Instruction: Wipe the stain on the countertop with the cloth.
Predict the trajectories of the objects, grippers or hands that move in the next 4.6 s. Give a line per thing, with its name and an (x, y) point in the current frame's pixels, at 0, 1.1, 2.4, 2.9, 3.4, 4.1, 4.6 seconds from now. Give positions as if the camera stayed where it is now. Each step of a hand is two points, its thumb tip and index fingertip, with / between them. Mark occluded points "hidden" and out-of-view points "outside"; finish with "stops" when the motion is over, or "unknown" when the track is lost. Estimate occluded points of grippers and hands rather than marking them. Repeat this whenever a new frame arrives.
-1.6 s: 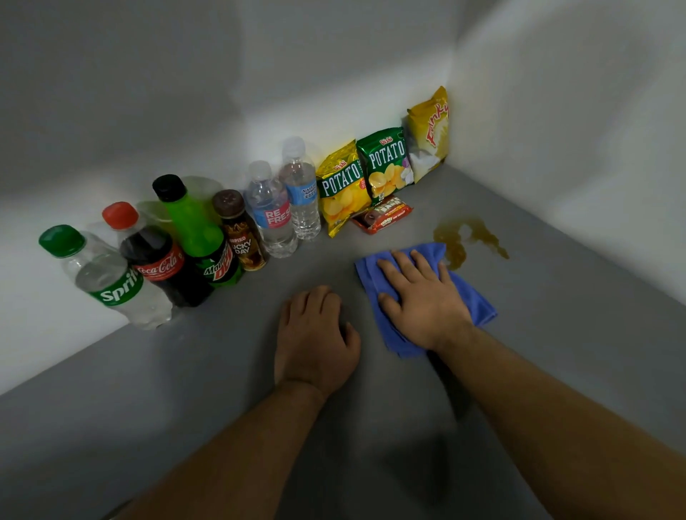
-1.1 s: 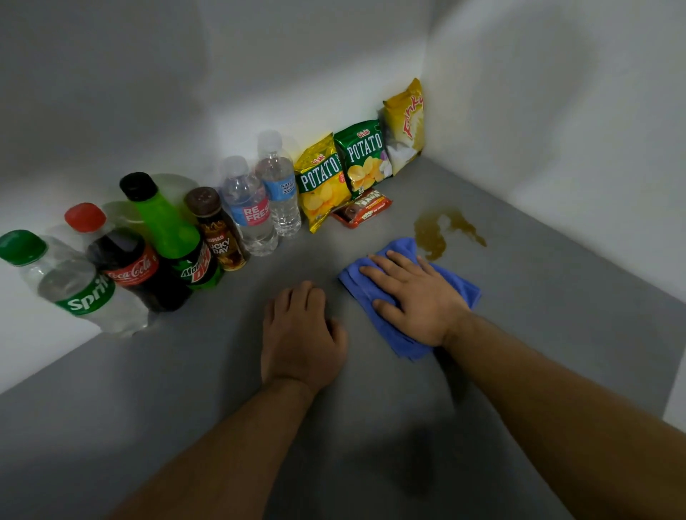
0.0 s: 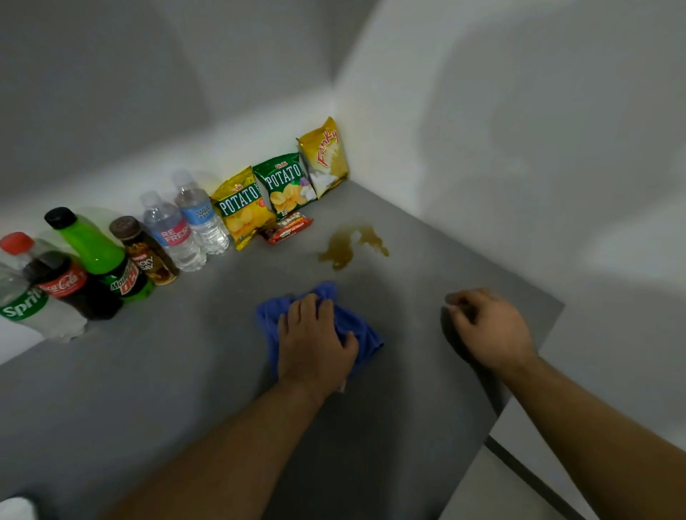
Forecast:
blue cloth: (319, 330) (316, 304) (331, 291) (334, 270) (333, 254) (344, 253) (346, 246)
left hand: (350, 330)/(330, 305) (348, 312)/(338, 275) (364, 296)/(364, 264) (368, 276)/(364, 245) (365, 255)/(355, 226) (377, 254)/(368, 226) (375, 248)/(373, 221)
right hand: (452, 309)/(449, 303) (439, 262)/(460, 249) (439, 260)/(460, 246) (440, 260)/(461, 247) stops

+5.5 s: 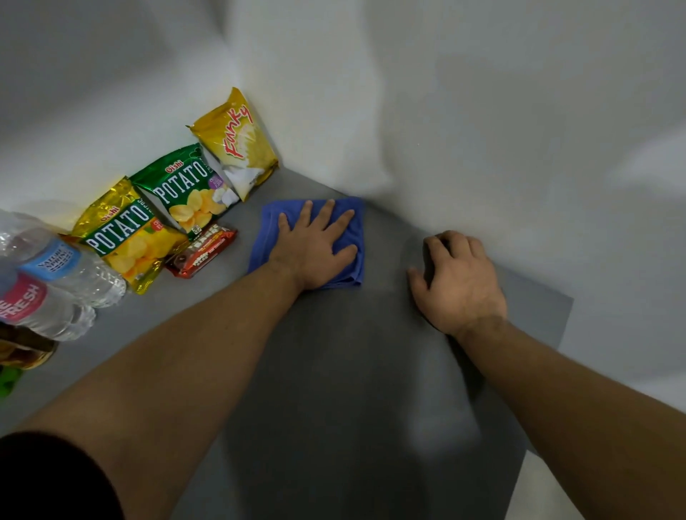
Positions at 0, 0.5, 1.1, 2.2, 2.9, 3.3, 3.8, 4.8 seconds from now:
blue cloth: (310, 242) (301, 246) (306, 259) (335, 286) (350, 319) (386, 305) (388, 288) (404, 352)
left hand: (354, 247)/(349, 210) (347, 247)/(338, 210) (352, 257)/(345, 221) (380, 295)/(379, 249) (400, 330)/(397, 278) (441, 316)/(439, 268) (444, 293)/(437, 251) (460, 370)/(459, 311)
right hand: (413, 268)/(434, 247) (470, 290)/(480, 269) (473, 289)/(482, 274) (472, 289)/(483, 274) (511, 295)/(508, 282) (522, 295)/(509, 280) (546, 316)/(530, 296) (551, 320)/(533, 318)

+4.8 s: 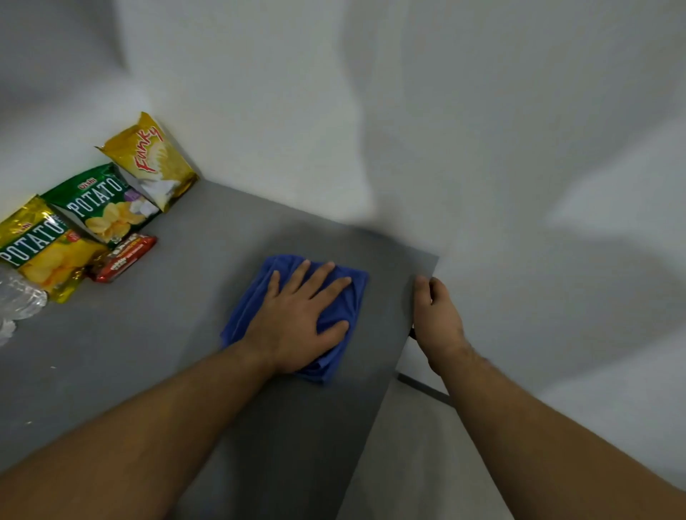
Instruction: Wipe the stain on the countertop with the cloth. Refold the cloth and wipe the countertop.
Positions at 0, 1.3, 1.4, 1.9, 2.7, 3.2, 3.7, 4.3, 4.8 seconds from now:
blue cloth: (297, 315) (332, 316) (328, 311) (345, 280) (255, 219) (325, 248) (345, 303) outside outside
left hand: (342, 323)/(344, 277) (244, 360)/(247, 349) (202, 372)/(204, 357) (166, 343)/(158, 318) (164, 339)/(159, 320) (167, 340)/(158, 323) (141, 348)/(133, 342) outside outside
right hand: (418, 274)/(416, 279) (373, 285)/(371, 270) (314, 300)/(320, 273) (313, 290)/(333, 254) (235, 230)/(245, 206) (313, 258)/(311, 230) (323, 312)/(332, 276) outside outside

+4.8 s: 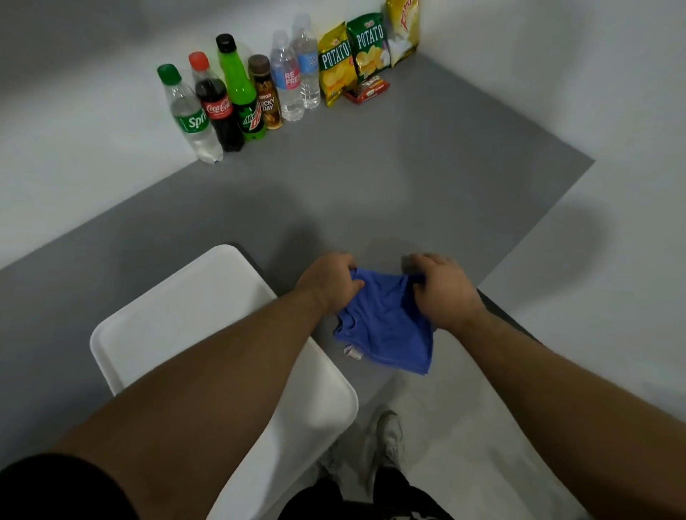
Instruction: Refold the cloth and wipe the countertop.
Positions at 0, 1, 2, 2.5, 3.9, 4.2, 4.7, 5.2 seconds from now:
blue cloth: (386, 319) (418, 315) (355, 303) (255, 204) (399, 107) (421, 86) (467, 97) (545, 149)
left hand: (360, 282)/(350, 277) (378, 349)/(372, 340) (281, 270)/(278, 261) (223, 211)/(224, 200) (372, 141)/(363, 128) (383, 133)/(372, 122) (382, 137)/(372, 123) (404, 155)/(395, 144)
right hand: (420, 284)/(408, 263) (468, 303)/(463, 294) (367, 320)/(353, 307) (254, 220)/(243, 198) (399, 111)/(397, 96) (418, 89)/(420, 77) (464, 100)/(468, 88) (542, 149)/(547, 136)

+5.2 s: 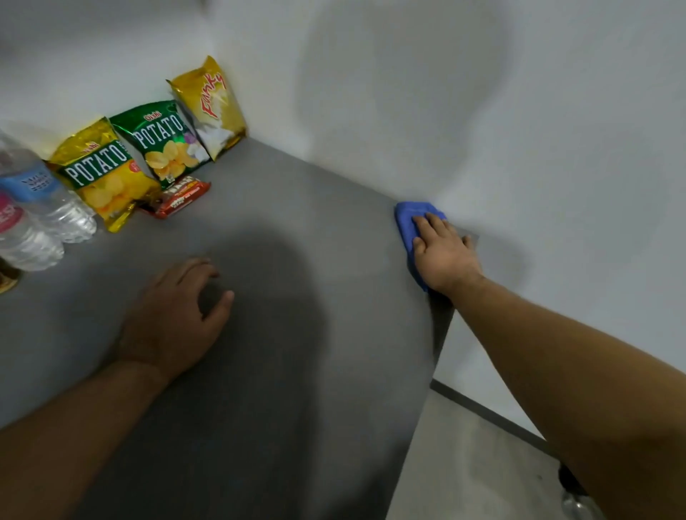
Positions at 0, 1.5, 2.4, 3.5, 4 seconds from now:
blue cloth: (421, 234) outside (185, 365) outside hidden
left hand: (228, 298)/(214, 280) (47, 488)/(36, 468) (25, 464)/(20, 439) outside unknown
right hand: (419, 237)/(420, 217) outside (186, 396)/(175, 355) outside outside

